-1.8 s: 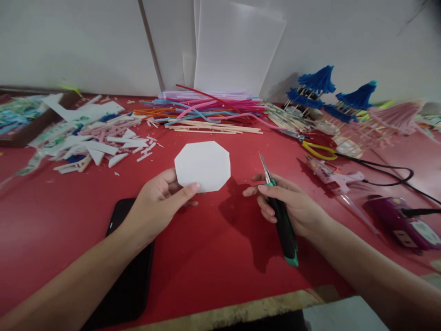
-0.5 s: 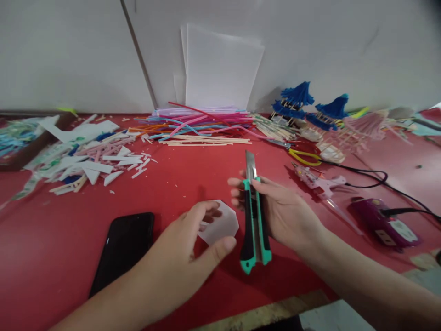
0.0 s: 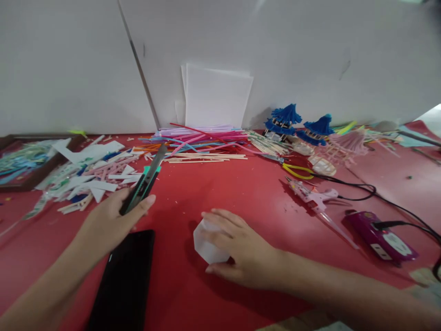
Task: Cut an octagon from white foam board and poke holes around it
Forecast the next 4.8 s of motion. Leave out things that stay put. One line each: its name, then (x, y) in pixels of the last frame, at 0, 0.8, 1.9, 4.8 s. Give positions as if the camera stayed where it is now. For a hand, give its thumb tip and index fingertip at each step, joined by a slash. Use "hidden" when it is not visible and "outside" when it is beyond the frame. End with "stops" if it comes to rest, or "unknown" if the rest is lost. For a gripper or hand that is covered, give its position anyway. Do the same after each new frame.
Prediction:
white foam board octagon: (211, 241) (229, 222) (221, 230) (227, 213)
green and black utility knife: (143, 186) (132, 199) stops
left hand: (156, 199)/(143, 205) (131, 205)/(124, 201) (158, 168)/(158, 158) unknown
right hand: (209, 266)/(200, 231) (225, 238)/(218, 221) (229, 227)/(217, 216) unknown

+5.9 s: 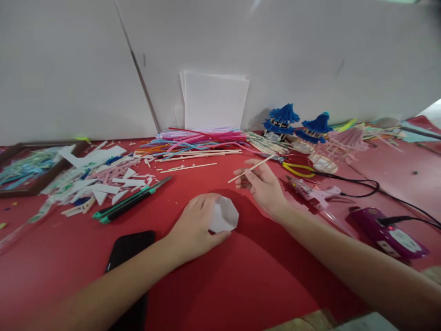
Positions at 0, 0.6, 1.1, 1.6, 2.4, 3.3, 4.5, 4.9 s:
white foam board octagon: (221, 215) (226, 246) (227, 244) (221, 234) (213, 225) stops
pointed wooden stick: (251, 169) (254, 176) (238, 189) (247, 202) (246, 202) (240, 209) (232, 209) (234, 209)
left hand: (229, 234)/(225, 200) (226, 255)/(223, 236) (219, 253)/(232, 239) (215, 247)/(213, 216) (211, 238)/(204, 201) stops
right hand: (246, 168)/(248, 165) (241, 188)/(242, 189) (231, 198)/(228, 191) (234, 215)/(234, 212) (235, 213)/(234, 210) (227, 220)/(228, 221) stops

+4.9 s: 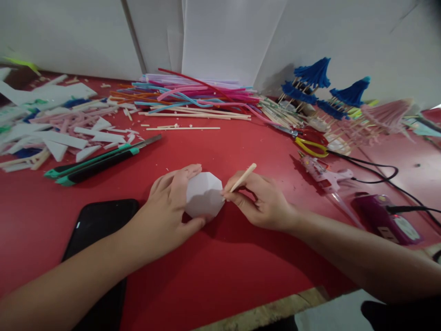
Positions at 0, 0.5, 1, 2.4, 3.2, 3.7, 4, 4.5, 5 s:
pointed wooden stick: (239, 182) (241, 182) (243, 179) (243, 186) (249, 185) (251, 161) (251, 161) (242, 161) (242, 164)
left hand: (202, 214)/(200, 172) (205, 214)/(201, 171) (204, 214)/(201, 172) (205, 215)/(201, 170) (206, 215)/(218, 202) (211, 218)/(217, 208) (211, 220)/(217, 208) (211, 220)/(216, 202) (211, 220)/(217, 196)
right hand: (226, 194)/(230, 201) (229, 192)/(230, 201) (230, 191)/(228, 198) (229, 196)/(223, 204) (231, 197)/(226, 201) (233, 173)/(228, 173) (235, 173)/(225, 168) (230, 176)/(226, 173) (227, 178)/(224, 178)

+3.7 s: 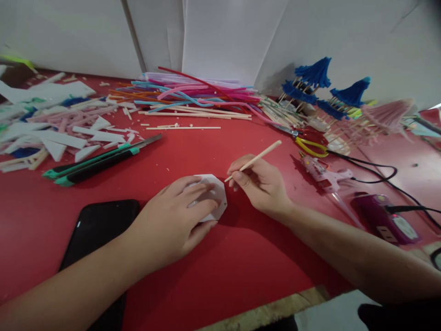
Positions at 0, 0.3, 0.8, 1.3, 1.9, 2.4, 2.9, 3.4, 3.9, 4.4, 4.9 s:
pointed wooden stick: (253, 161) (253, 161) (244, 161) (243, 164) (242, 165) (243, 164) (241, 164) (244, 166) (240, 162) (240, 165) (242, 166)
left hand: (213, 218)/(218, 208) (212, 220)/(218, 208) (212, 220)/(217, 202) (212, 220)/(218, 196) (213, 221)/(218, 196) (213, 222)/(219, 199) (212, 220)/(220, 196) (213, 221)/(218, 198) stops
right hand: (235, 173)/(229, 173) (237, 173)/(227, 168) (231, 176)/(228, 173) (229, 178)/(225, 178) (229, 178)/(224, 178) (229, 178)/(225, 179) (228, 177)/(224, 181) (228, 177)/(225, 181) (228, 176)/(227, 183) stops

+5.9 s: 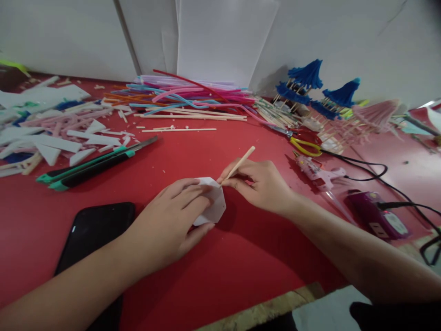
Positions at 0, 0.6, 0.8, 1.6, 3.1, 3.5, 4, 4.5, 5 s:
pointed wooden stick: (238, 165) (236, 167) (240, 166) (254, 169) (245, 171) (240, 182) (238, 182) (235, 178) (234, 184)
left hand: (208, 222)/(215, 198) (208, 221)/(215, 202) (208, 221)/(215, 202) (208, 221)/(213, 202) (208, 218)/(204, 179) (204, 213)/(204, 176) (204, 214)/(202, 176) (206, 221)/(200, 175) (200, 214)/(202, 174)
right hand: (225, 180)/(221, 187) (223, 180)/(221, 187) (225, 180)/(220, 185) (228, 181)/(226, 182) (221, 190)/(223, 191) (222, 196)/(220, 197) (221, 196)/(220, 198) (218, 195)/(222, 201) (219, 198)/(223, 203)

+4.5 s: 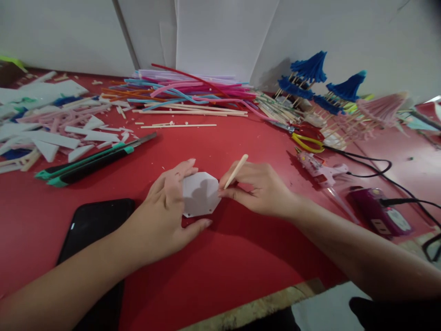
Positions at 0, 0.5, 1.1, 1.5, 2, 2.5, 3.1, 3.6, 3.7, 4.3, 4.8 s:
pointed wooden stick: (234, 174) (233, 180) (236, 178) (237, 181) (239, 180) (237, 181) (242, 181) (243, 180) (243, 181) (239, 181) (235, 184)
left hand: (206, 217)/(199, 171) (199, 211)/(201, 170) stops

